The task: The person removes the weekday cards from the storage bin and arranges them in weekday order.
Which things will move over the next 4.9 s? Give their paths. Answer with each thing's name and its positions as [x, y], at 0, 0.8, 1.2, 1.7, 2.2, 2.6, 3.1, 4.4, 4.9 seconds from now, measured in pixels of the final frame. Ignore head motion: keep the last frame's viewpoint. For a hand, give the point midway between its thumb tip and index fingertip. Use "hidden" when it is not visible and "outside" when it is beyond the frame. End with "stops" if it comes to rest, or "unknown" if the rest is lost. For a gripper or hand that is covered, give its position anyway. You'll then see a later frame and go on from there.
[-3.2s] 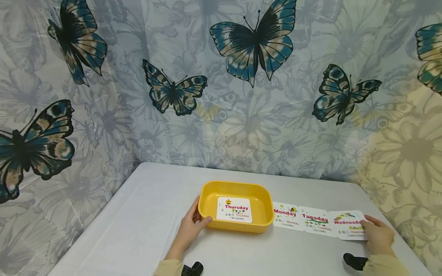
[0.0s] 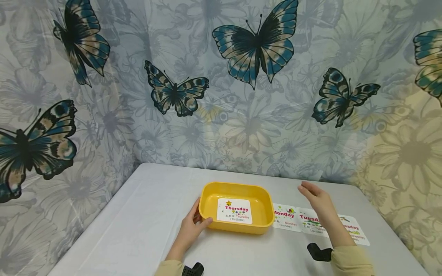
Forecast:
right hand: [308, 184] [261, 195] [251, 196] [250, 199] [249, 204] [249, 207] [249, 208] [251, 205] [253, 202]

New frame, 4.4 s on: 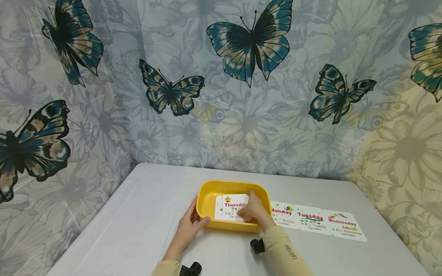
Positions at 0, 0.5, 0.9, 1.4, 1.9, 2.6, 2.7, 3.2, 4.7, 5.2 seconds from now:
Thursday card: [236, 208] [237, 206] [238, 207] [238, 202] [246, 202] [265, 229] [270, 233] [288, 240] stops
right hand: [248, 203] [250, 201] [251, 199] [255, 196] [264, 197] [282, 221] [285, 224] [303, 231] [304, 237] [304, 237]

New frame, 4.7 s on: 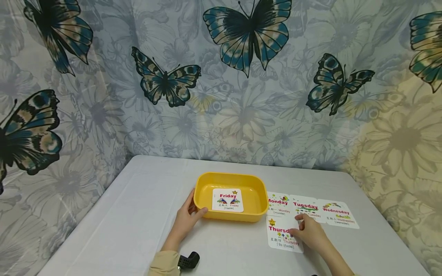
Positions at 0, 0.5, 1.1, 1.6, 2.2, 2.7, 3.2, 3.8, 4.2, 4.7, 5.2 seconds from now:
right hand: [299, 227] [299, 227] [299, 226] [297, 215] [271, 199] [248, 190] [240, 190] [238, 195] [240, 197] stops

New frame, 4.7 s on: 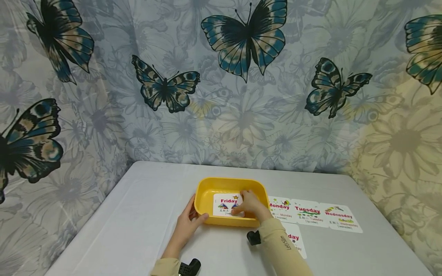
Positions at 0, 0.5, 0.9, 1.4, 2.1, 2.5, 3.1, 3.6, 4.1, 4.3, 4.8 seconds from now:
Friday card: [229, 205] [229, 205] [231, 202] [233, 198] [233, 190] [239, 195] [268, 212] [294, 231] [319, 239] [323, 241] [323, 243]
right hand: [242, 203] [242, 204] [244, 201] [247, 191] [251, 182] [258, 187] [287, 203] [311, 220] [332, 229] [339, 231] [339, 235]

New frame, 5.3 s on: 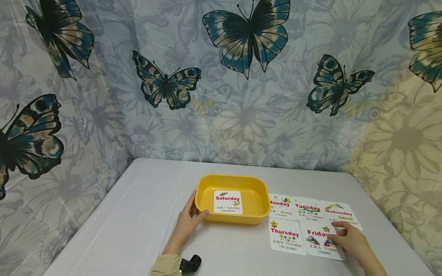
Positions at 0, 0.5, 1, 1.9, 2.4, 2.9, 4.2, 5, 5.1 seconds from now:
right hand: [337, 232] [337, 233] [337, 234] [328, 212] [301, 198] [269, 191] [240, 195] [241, 200] [241, 200]

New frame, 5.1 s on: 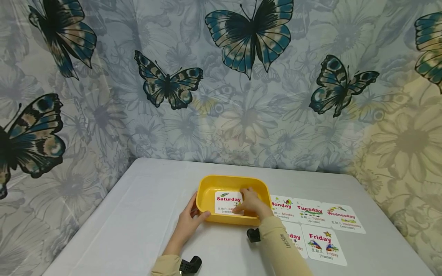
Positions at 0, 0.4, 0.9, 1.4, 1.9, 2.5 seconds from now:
Saturday card: [229, 203] [230, 203] [231, 200] [234, 197] [242, 196] [261, 203]
right hand: [242, 201] [242, 202] [244, 197] [248, 190] [258, 187] [280, 195]

